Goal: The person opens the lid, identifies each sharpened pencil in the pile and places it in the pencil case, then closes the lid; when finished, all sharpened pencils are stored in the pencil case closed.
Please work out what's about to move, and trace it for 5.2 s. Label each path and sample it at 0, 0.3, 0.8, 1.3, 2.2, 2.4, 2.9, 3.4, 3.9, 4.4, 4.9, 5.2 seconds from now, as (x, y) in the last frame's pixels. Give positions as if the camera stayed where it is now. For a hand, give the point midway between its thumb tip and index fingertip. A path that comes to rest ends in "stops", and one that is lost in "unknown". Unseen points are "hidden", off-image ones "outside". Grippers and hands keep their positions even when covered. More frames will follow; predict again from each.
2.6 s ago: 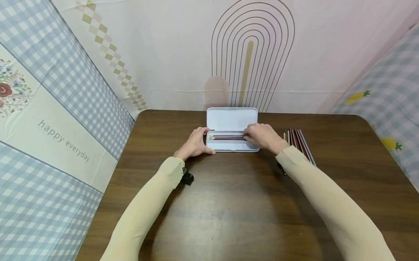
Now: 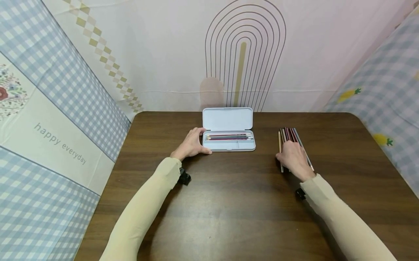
yellow pencil: (280, 147) (280, 147) (280, 146) (280, 141) (253, 133) (244, 132) (233, 131) (225, 134) stops
right hand: (284, 156) (282, 156) (283, 156) (284, 153) (263, 144) (256, 142) (246, 138) (239, 136) (238, 136) (236, 137) (236, 132) (249, 121)

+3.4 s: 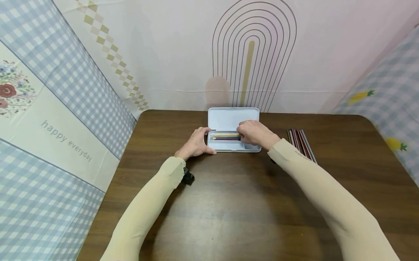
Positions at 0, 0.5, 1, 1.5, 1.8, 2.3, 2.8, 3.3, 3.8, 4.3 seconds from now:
pale blue hinged pencil case: (234, 130) (234, 130) (234, 130) (234, 130) (234, 130) (233, 130) (234, 136) (234, 139) stops
right hand: (245, 137) (244, 137) (242, 137) (242, 133) (256, 121) (262, 114) (262, 123) (263, 133) (258, 139) (257, 139)

